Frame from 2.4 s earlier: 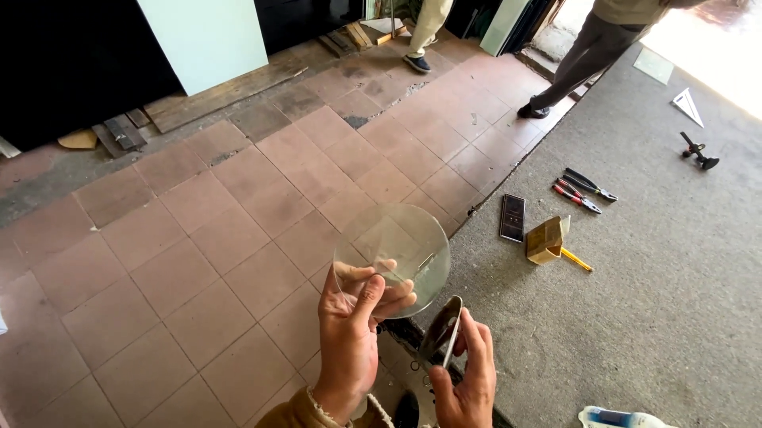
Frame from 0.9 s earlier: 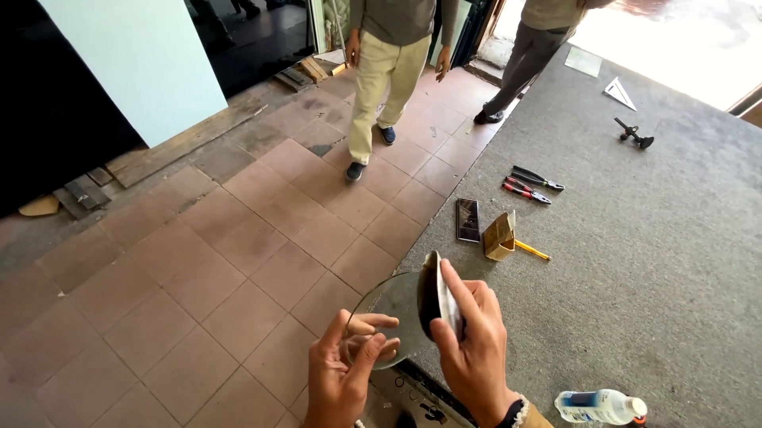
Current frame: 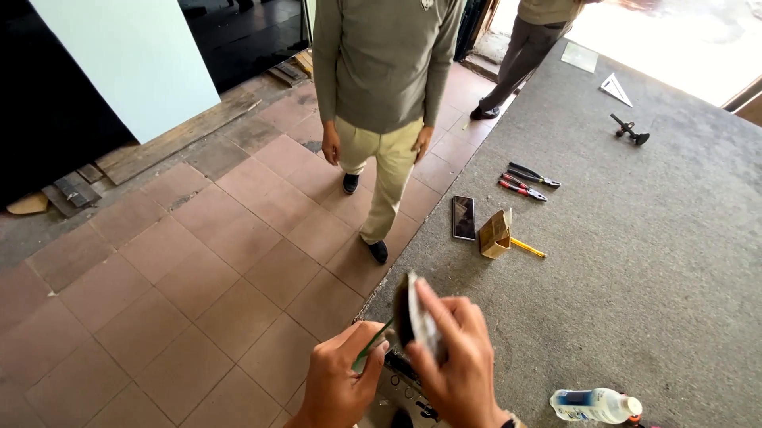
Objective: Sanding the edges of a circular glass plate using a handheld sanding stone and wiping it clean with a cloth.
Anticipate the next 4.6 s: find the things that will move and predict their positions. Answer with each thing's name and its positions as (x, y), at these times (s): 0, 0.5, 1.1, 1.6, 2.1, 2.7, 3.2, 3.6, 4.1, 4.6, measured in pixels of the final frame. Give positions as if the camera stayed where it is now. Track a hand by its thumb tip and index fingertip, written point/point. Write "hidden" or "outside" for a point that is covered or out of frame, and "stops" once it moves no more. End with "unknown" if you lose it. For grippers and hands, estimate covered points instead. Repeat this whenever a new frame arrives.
circular glass plate: (377, 338) (384, 336) (380, 342) (374, 346) (382, 335) (433, 353) (445, 349) (455, 346) hidden hidden
half-round sanding stone: (413, 316) (433, 314) (412, 323) (404, 328) (462, 319) hidden hidden hidden outside outside
plastic water bottle: (593, 405) (593, 405) (593, 405) (593, 405) (593, 405) (593, 405) (593, 405) (593, 405) outside outside
left hand: (383, 341)/(386, 338) (390, 334)/(393, 329) (393, 337)/(400, 328) (391, 336)/(391, 336) (372, 335)/(374, 323) (431, 349)/(429, 345) unknown
right hand: (417, 333)/(430, 281) (434, 330)/(442, 282) (411, 350)/(423, 294) (401, 350)/(414, 297) (469, 314)/(468, 289) unknown

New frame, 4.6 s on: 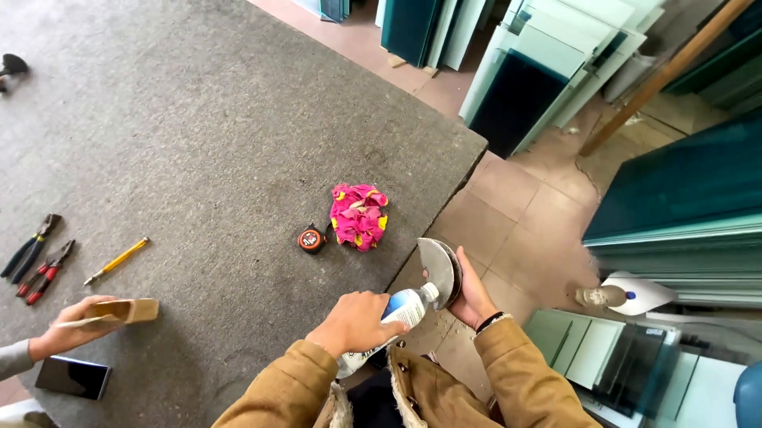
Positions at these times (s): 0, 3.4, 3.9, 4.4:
half-round sanding stone: (439, 271) hidden hidden (368, 310)
plastic water bottle: (393, 319) hidden hidden (272, 326)

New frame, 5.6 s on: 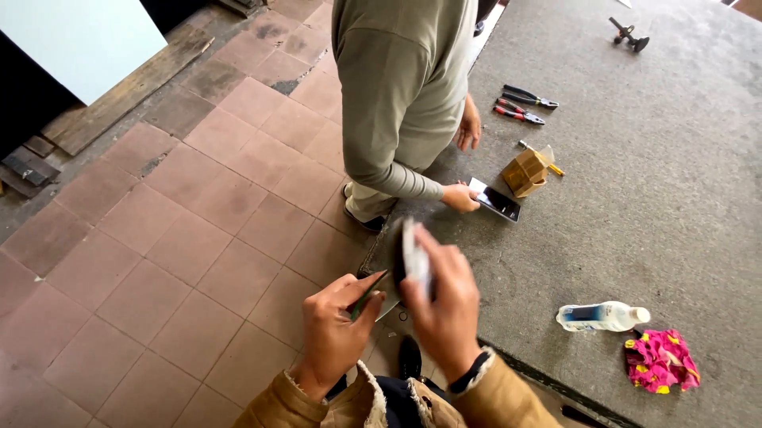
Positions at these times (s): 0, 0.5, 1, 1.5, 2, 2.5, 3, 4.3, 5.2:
circular glass plate: (370, 294) (385, 288) (374, 283) (386, 296) (364, 284) (378, 292) (342, 271) (395, 292) (350, 255)
half-round sanding stone: (412, 259) (426, 244) (443, 249) (430, 254) (445, 268) (430, 265) (442, 303) (445, 255) (456, 305)
left hand: (382, 291)/(384, 273) (384, 289)/(384, 269) (358, 288)/(353, 270) (378, 300)/(372, 280) (338, 287)/(331, 268) (358, 295)/(349, 276) (339, 294)/(318, 261) (383, 298)/(374, 280) (340, 268)/(330, 255)
right hand: (409, 271)/(417, 231) (431, 251)/(431, 216) (453, 252)/(448, 220) (427, 265)/(427, 221) (453, 281)/(447, 239) (431, 279)/(432, 234) (447, 322)/(442, 275) (444, 266)/(445, 225) (458, 317)/(456, 275)

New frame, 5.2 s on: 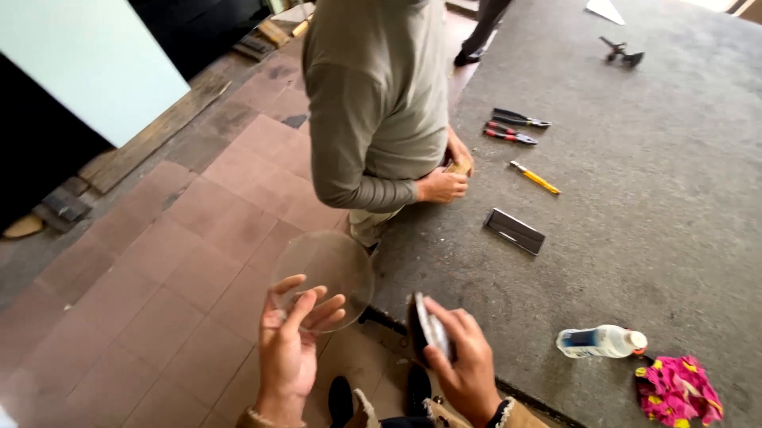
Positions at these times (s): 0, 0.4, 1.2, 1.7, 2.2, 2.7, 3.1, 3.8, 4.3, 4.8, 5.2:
circular glass plate: (323, 282) (349, 288) (320, 276) (318, 277) (332, 289) (342, 288) (351, 290) (342, 287) stops
half-round sanding stone: (427, 331) (410, 324) (418, 305) (415, 311) (410, 318) (396, 323) (414, 285) (382, 330) (384, 327) (395, 307) (433, 297)
left hand: (312, 295)/(304, 282) (336, 301)/(330, 297) (311, 296)/(301, 279) (296, 301)/(299, 267) (318, 295)/(310, 284) (329, 296)/(320, 291) (337, 296)/(326, 292) (339, 301)/(325, 307) (342, 304)/(326, 315) (340, 306)/(327, 316) (316, 304)/(327, 293)
right hand: (428, 342)/(430, 300) (409, 343)/(415, 293) (420, 327)/(417, 296) unknown

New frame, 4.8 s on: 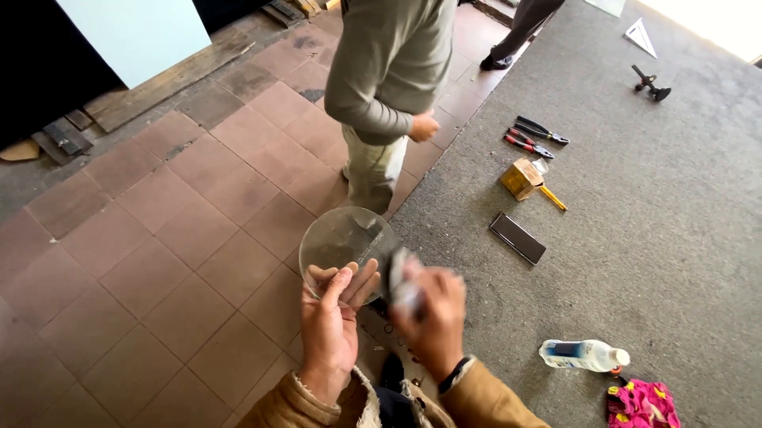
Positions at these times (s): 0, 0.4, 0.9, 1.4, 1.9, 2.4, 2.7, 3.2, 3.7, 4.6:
circular glass plate: (349, 256) (351, 257) (363, 263) (366, 265) (349, 250) (339, 250) (357, 253) (355, 248) (354, 244) (365, 253)
half-round sanding stone: (401, 283) (441, 279) (420, 280) (419, 293) (461, 259) (455, 268) (429, 281) (396, 276) (469, 247) (404, 302)
left hand: (350, 271)/(336, 279) (324, 266)/(336, 258) (360, 280)/(346, 267) (361, 282)/(349, 269) (335, 272)/(332, 249) (322, 252)/(319, 238) (347, 271)/(333, 245) unknown
right hand: (401, 300)/(415, 266) (437, 295)/(451, 259) (410, 300)/(427, 262) (419, 306)/(430, 268) (457, 270)/(471, 236) (451, 278)/(463, 244) (425, 297)/(438, 256) (404, 278)/(410, 260) (462, 256)/(478, 223) (404, 315)/(418, 270)

